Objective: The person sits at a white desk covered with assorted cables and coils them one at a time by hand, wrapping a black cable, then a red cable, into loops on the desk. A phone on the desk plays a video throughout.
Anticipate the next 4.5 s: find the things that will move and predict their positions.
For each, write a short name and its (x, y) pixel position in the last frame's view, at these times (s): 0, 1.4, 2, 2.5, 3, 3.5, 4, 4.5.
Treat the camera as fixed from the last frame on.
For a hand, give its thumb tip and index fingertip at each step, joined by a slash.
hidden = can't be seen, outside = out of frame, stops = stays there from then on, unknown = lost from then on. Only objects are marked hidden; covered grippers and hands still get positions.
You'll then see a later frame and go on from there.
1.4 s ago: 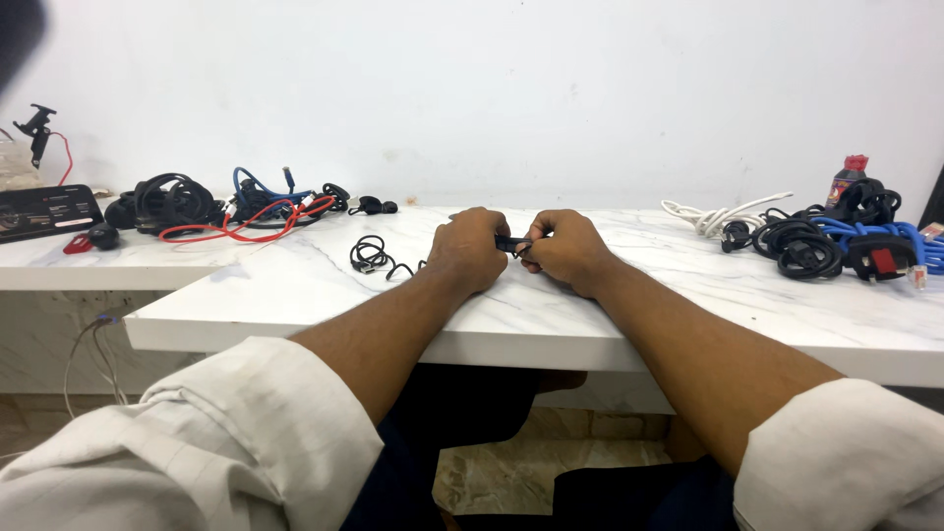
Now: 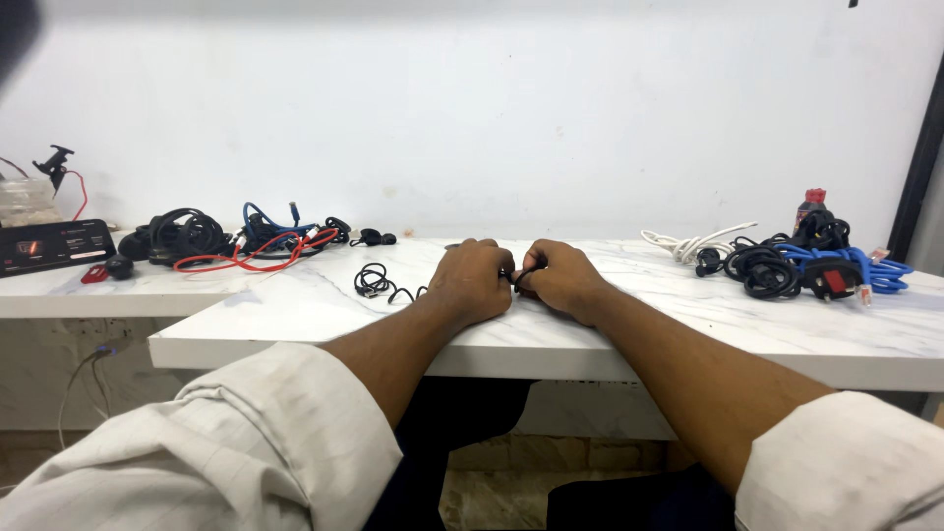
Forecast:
black USB cable with cylindrical device: (513, 276) (515, 269) (511, 267) (528, 250) (549, 248) (512, 268) (513, 277) (519, 247)
left hand: (501, 280)/(507, 276) (501, 286)/(503, 272) (476, 282)/(500, 260) (473, 276)/(492, 262) (493, 266)/(493, 261) (499, 265)/(514, 261) (493, 264)/(505, 259) (507, 267)/(504, 240)
right hand: (519, 278)/(528, 276) (538, 255)/(542, 254) (520, 257)/(537, 271) (539, 266)/(539, 248) (551, 251)/(566, 241) (518, 287)/(512, 258) (525, 293)/(532, 281) (540, 265)/(540, 249)

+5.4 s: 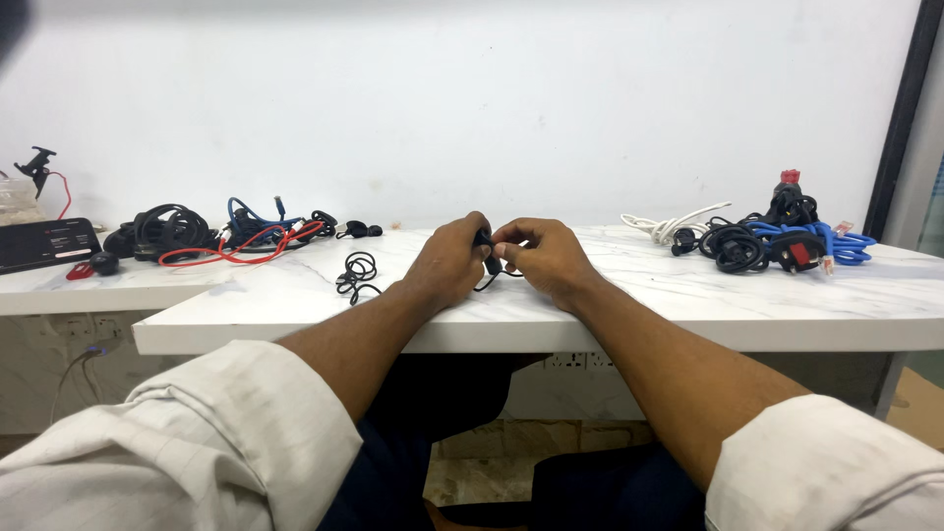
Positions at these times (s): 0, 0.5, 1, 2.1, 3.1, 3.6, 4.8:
black USB cable with cylindrical device: (488, 252) (488, 249) (481, 247) (465, 210) (464, 215) (488, 243) (454, 234)
left hand: (484, 250)/(484, 241) (481, 234)/(488, 226) (456, 234)/(467, 233) (458, 217)/(451, 211) (468, 220)/(460, 205) (475, 248)/(482, 234) (464, 246)/(464, 231)
right hand: (498, 250)/(493, 247) (514, 226)/(515, 223) (492, 239)/(490, 243) (503, 234)/(497, 240) (474, 235)/(485, 229) (476, 227)/(475, 217) (467, 240)/(470, 253)

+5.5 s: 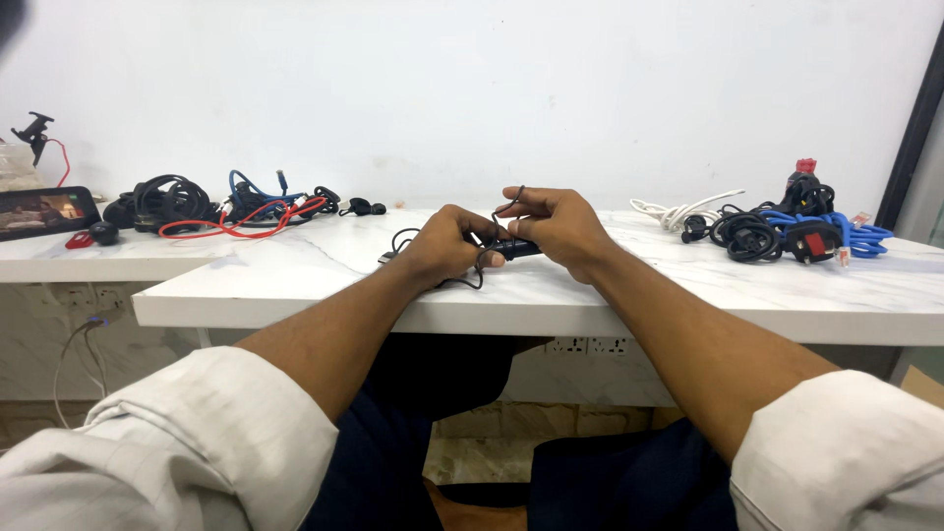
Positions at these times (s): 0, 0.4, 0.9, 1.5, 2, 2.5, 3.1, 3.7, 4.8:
black USB cable with cylindrical device: (504, 248) (500, 220) (446, 190) (432, 195) (481, 226) (486, 237) (491, 248) (493, 219) (478, 226)
left hand: (505, 266)/(506, 238) (495, 232)/(494, 221) (446, 200)/(438, 190) (424, 211)/(423, 210) (469, 235)/(467, 224) (471, 241)/(469, 233) (475, 253)/(479, 239) (481, 227)/(487, 211) (473, 220)/(471, 214)
right hand: (514, 228)/(509, 195) (519, 164)/(514, 188) (547, 192)/(557, 222) (518, 215)/(533, 191) (556, 255)/(547, 254) (504, 242)/(475, 201) (514, 235)/(496, 228) (494, 239)/(498, 251) (481, 239)/(484, 241)

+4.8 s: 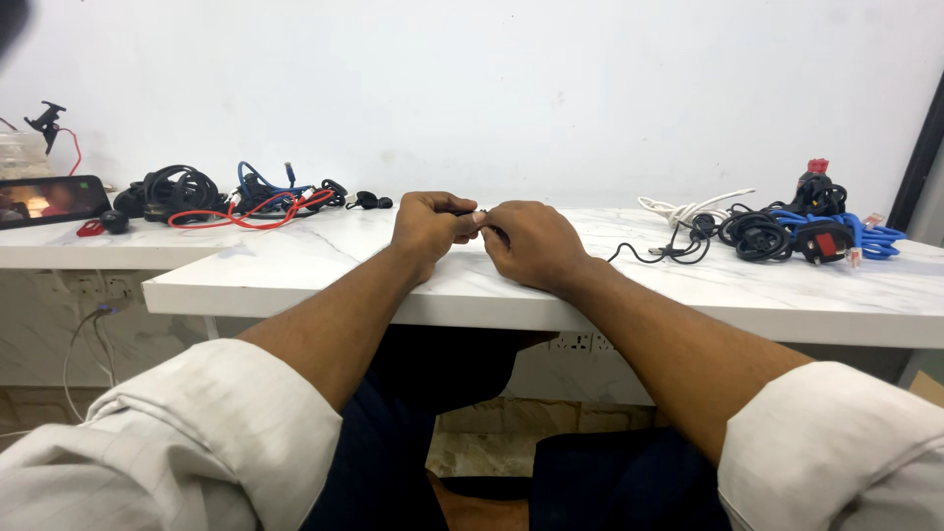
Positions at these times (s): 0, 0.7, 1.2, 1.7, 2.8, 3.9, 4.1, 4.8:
black USB cable with cylindrical device: (484, 223) (503, 234) (495, 211) (486, 229) (495, 213) (503, 216) (499, 215) (494, 217)
left hand: (480, 216)/(477, 211) (484, 233)/(490, 218) (476, 213)/(479, 203) (473, 228)/(474, 216) (474, 219)/(483, 211) (496, 230)/(500, 224) (491, 228)/(500, 219) (491, 226)/(489, 220)
right hand: (487, 235)/(490, 238) (508, 219)/(507, 222) (492, 235)/(499, 258) (495, 233)/(497, 230) (484, 234)/(504, 262) (498, 240)/(511, 232) (494, 241)/(513, 234) (501, 246)/(503, 244)

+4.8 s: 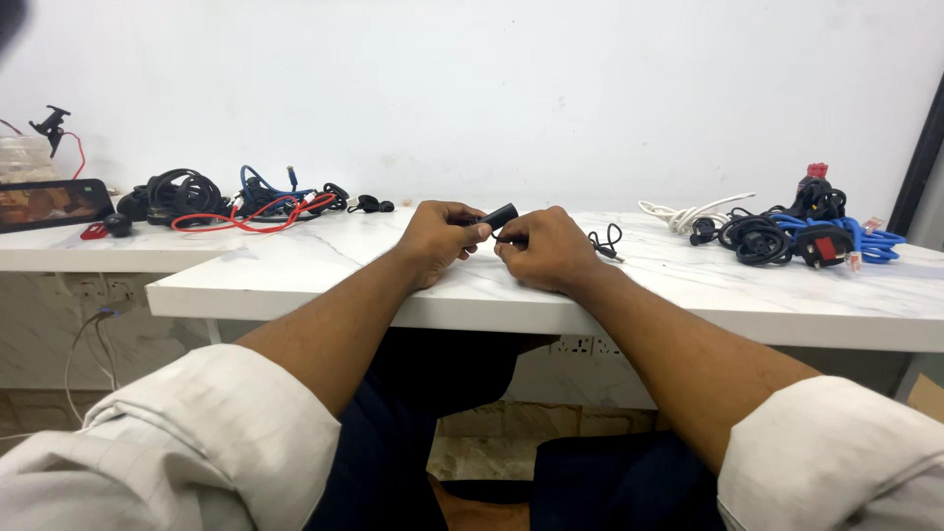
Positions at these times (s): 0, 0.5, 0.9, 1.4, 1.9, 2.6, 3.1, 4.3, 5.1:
black USB cable with cylindrical device: (494, 220) (491, 237) (500, 243) (494, 219) (478, 214) (487, 207) (480, 227) (470, 211) (512, 241)
left hand: (491, 229)/(489, 223) (494, 249)/(489, 231) (505, 258)/(498, 242) (488, 233)/(503, 220) (487, 231)/(477, 221) (482, 221)/(474, 206) (487, 240)/(475, 224) (468, 226)/(466, 207) (504, 241)/(503, 244)
right hand: (502, 249)/(503, 247) (502, 226)/(503, 224) (507, 222)/(521, 219) (504, 232)/(505, 239) (498, 243)/(500, 246) (500, 229)/(503, 229) (491, 225)/(496, 227) (496, 227)/(500, 231) (513, 209)/(529, 215)

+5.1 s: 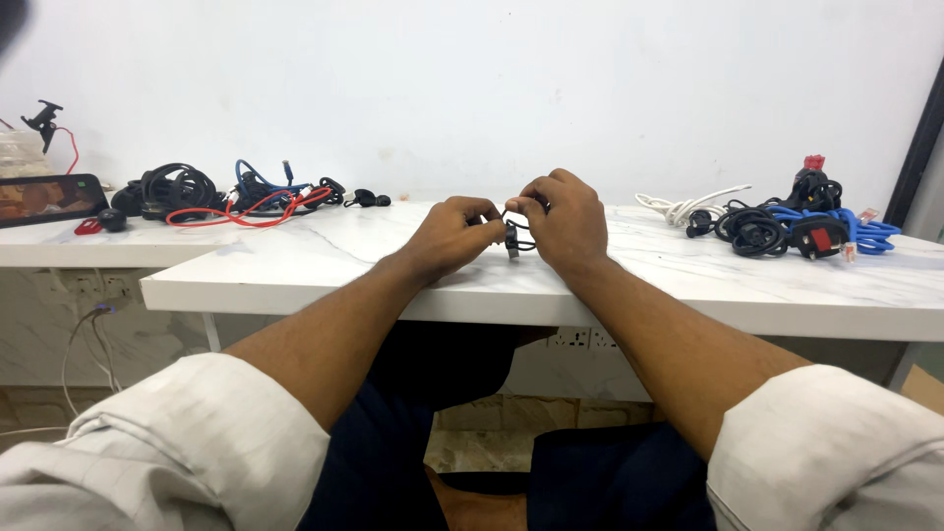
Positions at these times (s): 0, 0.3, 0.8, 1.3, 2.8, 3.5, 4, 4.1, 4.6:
black USB cable with cylindrical device: (507, 233) (493, 227) (465, 197) (489, 228) (495, 233) (449, 203) (472, 224) (479, 229) (493, 219)
left hand: (500, 233)/(498, 236) (485, 210)/(501, 202) (465, 202)/(461, 196) (487, 241)/(479, 225) (495, 233)/(499, 233) (468, 210)/(460, 195) (481, 242)/(481, 217) (488, 247)/(491, 224) (490, 220)/(504, 205)
right hand: (508, 200)/(525, 206) (511, 203)/(509, 205) (494, 244)/(488, 230) (496, 238)/(501, 249) (514, 206)/(511, 206) (500, 236)/(486, 243) (497, 219)/(485, 219) (501, 212)/(491, 216) (511, 214)/(510, 219)

